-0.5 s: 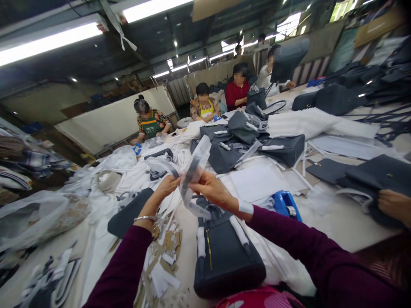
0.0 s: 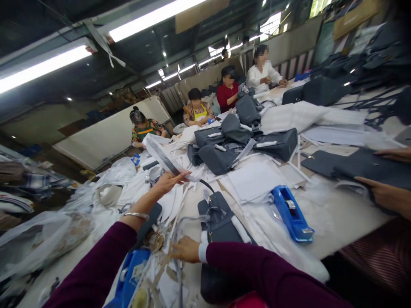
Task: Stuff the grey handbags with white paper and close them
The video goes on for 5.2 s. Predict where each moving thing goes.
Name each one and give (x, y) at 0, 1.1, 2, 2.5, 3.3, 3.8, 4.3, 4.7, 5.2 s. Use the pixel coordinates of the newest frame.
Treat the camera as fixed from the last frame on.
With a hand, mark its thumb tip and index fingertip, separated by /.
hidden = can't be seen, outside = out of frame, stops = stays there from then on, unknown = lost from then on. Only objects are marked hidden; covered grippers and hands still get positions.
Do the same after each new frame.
grey handbag with gold zipper and wrapped straps: (225, 240) (211, 230) (212, 238) (212, 241) (210, 246) (214, 241) (221, 250) (224, 246) (228, 244)
right hand: (178, 261)/(172, 261) (174, 179)/(172, 183) (186, 196)/(183, 179) (188, 202)/(182, 189) (181, 204)/(177, 189) (180, 203)/(183, 203) (168, 195)/(174, 196) (190, 199)/(194, 204) (216, 203)/(209, 202)

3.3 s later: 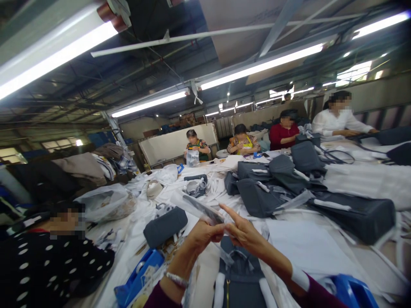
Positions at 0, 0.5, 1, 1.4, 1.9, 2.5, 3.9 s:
grey handbag with gold zipper and wrapped straps: (240, 282) (247, 279) (258, 290) (258, 291) (258, 297) (255, 275) (253, 300)
left hand: (229, 225)/(223, 229) (218, 217)/(216, 217) (203, 184)/(205, 187) (181, 157)/(184, 158) (176, 156)/(180, 163) (178, 158)/(181, 163) (188, 151)/(189, 155)
right hand: (223, 223)/(219, 209) (224, 222)/(224, 224) (218, 210)/(220, 213) (227, 224)/(228, 231) (248, 244)/(240, 238) (196, 204)/(188, 191) (222, 230)/(221, 230)

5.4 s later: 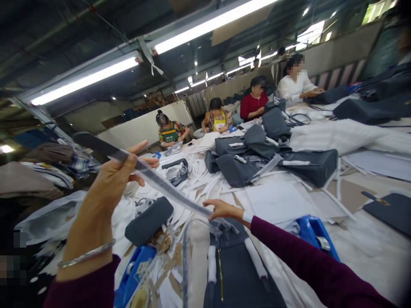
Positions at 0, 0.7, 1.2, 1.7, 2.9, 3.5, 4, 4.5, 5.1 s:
grey handbag with gold zipper and wrapped straps: (238, 272) (252, 257) (250, 246) (251, 250) (237, 212) (237, 212) (222, 252) (204, 250) (201, 236)
white paper sheet: (281, 201) (281, 201) (281, 201) (281, 201) (275, 192) (313, 152) (259, 206) (255, 212) (247, 198)
left hand: (136, 156)/(145, 145) (211, 205)/(219, 204) (228, 215)/(234, 208) (237, 221)/(239, 214) (265, 222)/(266, 208) (260, 223)/(261, 211) (218, 255)/(212, 240) (228, 256)/(235, 257) (243, 270)/(257, 251)
right hand: (210, 222)/(203, 208) (226, 189)/(223, 180) (274, 249)/(277, 253) (332, 220)/(325, 218) unknown

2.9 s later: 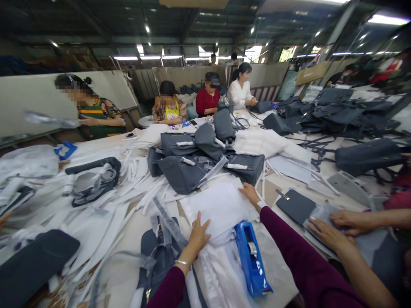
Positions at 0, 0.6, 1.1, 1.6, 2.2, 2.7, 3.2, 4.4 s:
grey handbag with gold zipper and wrapped straps: (162, 269) (162, 269) outside outside outside outside outside outside
white paper sheet: (218, 205) (255, 170) (200, 237) (195, 243) (188, 223) (158, 304) hidden outside
left hand: (208, 238)/(209, 221) (202, 244)/(204, 228) outside/(137, 287) outside outside/(191, 304) outside outside/(130, 272) (153, 288)/(162, 275)

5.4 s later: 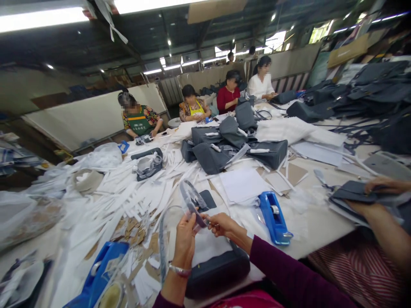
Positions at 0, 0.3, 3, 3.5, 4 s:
grey handbag with gold zipper and wrapped straps: (211, 252) (212, 254) hidden hidden (204, 223)
left hand: (197, 213)/(197, 210) (192, 217)/(190, 215) unknown
right hand: (207, 218)/(208, 224) (199, 222)/(197, 223) unknown

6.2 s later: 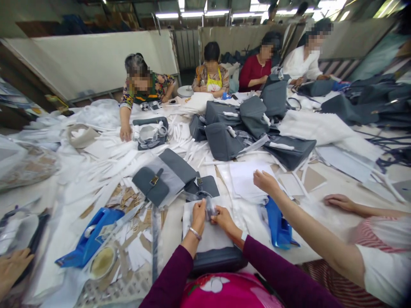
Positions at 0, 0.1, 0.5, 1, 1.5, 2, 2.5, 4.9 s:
grey handbag with gold zipper and wrapped straps: (212, 236) (213, 238) (213, 236) (216, 238) (215, 243) (211, 244) (210, 245) (204, 244)
right hand: (210, 218)/(210, 215) (211, 218)/(210, 215) (225, 214)/(222, 205) (230, 230)/(233, 227) (228, 229)/(232, 228) (227, 234)/(226, 227) (223, 232)/(226, 228) (153, 207)/(154, 205)

